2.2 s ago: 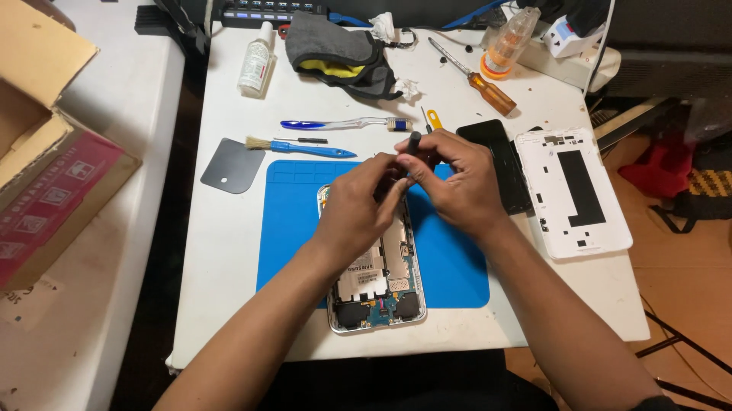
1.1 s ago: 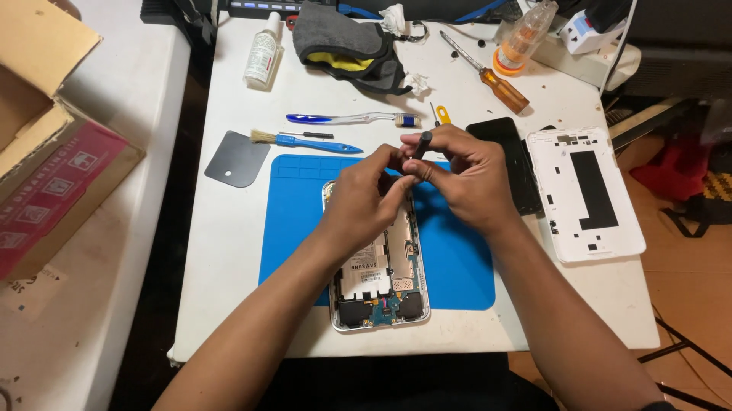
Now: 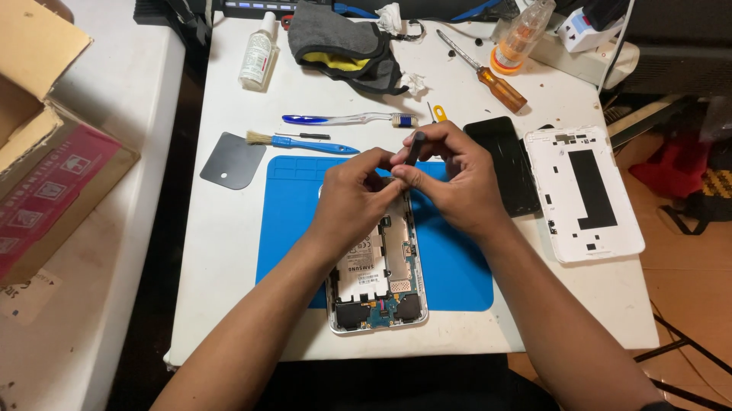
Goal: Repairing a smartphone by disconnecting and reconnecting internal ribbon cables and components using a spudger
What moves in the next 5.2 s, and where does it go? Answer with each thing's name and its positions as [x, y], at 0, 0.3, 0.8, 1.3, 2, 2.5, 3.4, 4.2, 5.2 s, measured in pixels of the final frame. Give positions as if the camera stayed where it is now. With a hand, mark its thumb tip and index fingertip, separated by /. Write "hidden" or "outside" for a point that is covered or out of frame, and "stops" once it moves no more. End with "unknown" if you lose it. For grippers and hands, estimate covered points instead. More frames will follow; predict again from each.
black precision screwdriver: [413, 153] [408, 153] [384, 150] [374, 150] [316, 118] [265, 185] [368, 257] [374, 254] [389, 258]
left hand: [407, 177]/[403, 167] [411, 174]/[412, 162] [405, 171]/[398, 160] [403, 169]/[396, 158] [343, 130]/[333, 109] [304, 196]/[250, 156] [384, 272]/[347, 216] [381, 270]/[392, 234] [394, 282]/[381, 239]
right hand: [393, 169]/[401, 139] [404, 160]/[393, 138] [417, 172]/[408, 159] [403, 188]/[398, 163] [438, 177]/[422, 154] [416, 202]/[408, 187] [417, 283]/[404, 257] [414, 283]/[405, 264] [417, 283]/[403, 258]

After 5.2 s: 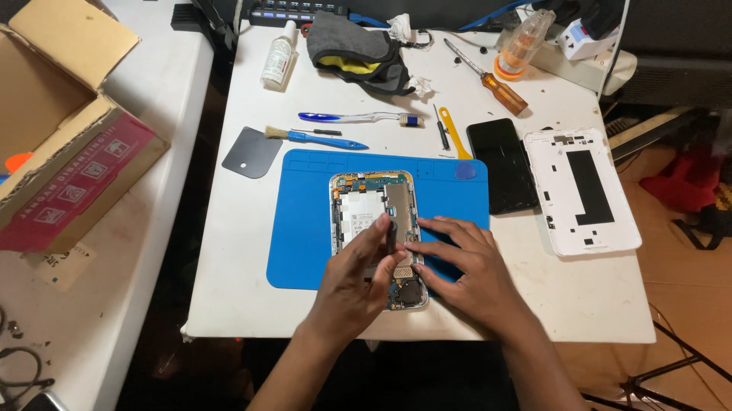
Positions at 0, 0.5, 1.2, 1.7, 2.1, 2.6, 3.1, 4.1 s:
black precision screwdriver: [391, 237] [399, 248] [394, 249] [376, 239] [376, 239] [385, 246] [383, 249] [385, 253]
left hand: [396, 262]/[384, 216] [399, 258]/[403, 245] [406, 253]/[410, 237] [388, 249]/[384, 223] [389, 249]/[387, 225] [397, 254]/[397, 234] [400, 260]/[376, 224] [399, 262]/[380, 240]

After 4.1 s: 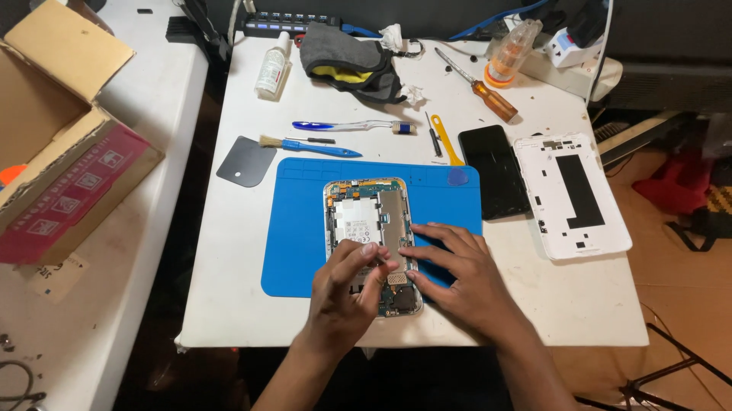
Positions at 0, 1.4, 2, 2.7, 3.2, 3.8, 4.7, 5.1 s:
left hand: [392, 268]/[370, 247] [397, 270]/[379, 242] [398, 271]/[380, 244] [386, 256]/[373, 220] [395, 260]/[379, 233] [392, 263]/[382, 242] [389, 264]/[377, 243] [391, 264]/[371, 244]

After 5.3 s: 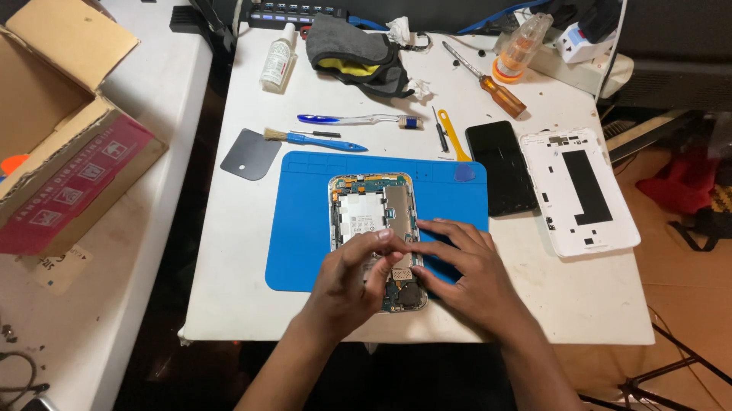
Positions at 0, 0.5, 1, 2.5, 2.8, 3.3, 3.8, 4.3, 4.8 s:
black precision screwdriver: [384, 250] [383, 250] [376, 244] [343, 229] stops
left hand: [401, 256]/[395, 231] [400, 259]/[388, 227] [396, 256]/[365, 219] [356, 231]/[311, 192] [357, 231]/[314, 193] [358, 230]/[315, 191] [359, 230]/[317, 190] [359, 231]/[315, 190] [360, 233]/[320, 195]
right hand: [414, 270]/[407, 248] [415, 269]/[407, 248] [415, 268]/[408, 248] [388, 263]/[393, 257] [387, 263]/[393, 259] [389, 264]/[392, 255] [394, 264]/[394, 260] [389, 258]/[392, 251] [426, 158]/[426, 159]

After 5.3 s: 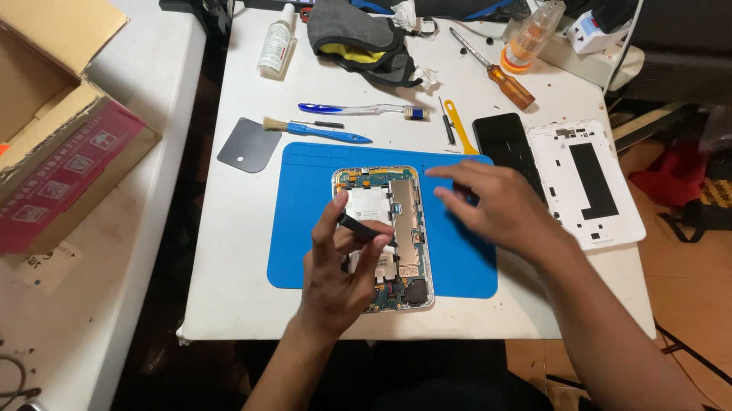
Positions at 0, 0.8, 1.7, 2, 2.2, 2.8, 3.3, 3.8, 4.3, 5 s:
black precision screwdriver: [366, 232] [403, 247] [421, 249] hidden hidden hidden [438, 244] [432, 241] [440, 247] [432, 243]
left hand: [382, 241]/[339, 191] [408, 263]/[403, 213] [421, 261]/[429, 210] [435, 258]/[468, 228] [451, 252]/[485, 220] [449, 254]/[470, 231] [442, 256]/[450, 231] [436, 247]/[439, 224] [453, 259]/[450, 231] [444, 248]/[444, 223]
right hand: [440, 191]/[427, 176] [416, 238]/[405, 220] [417, 238]/[408, 223] [420, 239]/[407, 221] [420, 240]/[406, 221] [419, 240]/[405, 222] [419, 236]/[407, 221] [419, 250]/[425, 245] [424, 270]/[438, 254] [427, 259]/[437, 252]

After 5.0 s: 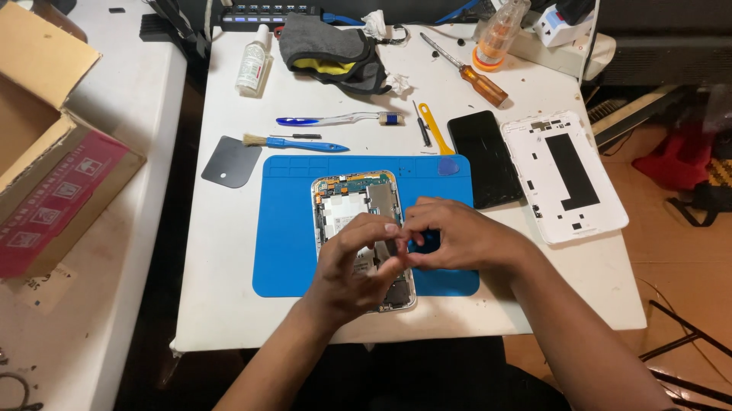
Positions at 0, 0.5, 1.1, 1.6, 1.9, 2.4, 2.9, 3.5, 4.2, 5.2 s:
black precision screwdriver: [393, 245] [391, 236] [396, 248] [382, 232] [359, 221] [350, 215] [348, 217] [335, 214] [329, 217] [319, 205]
left hand: [409, 250]/[400, 226] [399, 244]/[400, 217] [408, 258]/[402, 227] [394, 238]/[362, 210] [370, 224]/[327, 195] [362, 218]/[319, 190] [355, 214]/[308, 177] [344, 214]/[292, 183] [339, 214]/[286, 185] [326, 199]/[283, 176]
right hand: [403, 262]/[412, 254] [399, 264]/[413, 257] [401, 265]/[414, 258] [395, 267]/[410, 262] [396, 269]/[401, 267] [403, 264]/[414, 258] [395, 267]/[401, 250] [404, 206]/[402, 201] [422, 164]/[414, 156] [395, 229]/[384, 199]

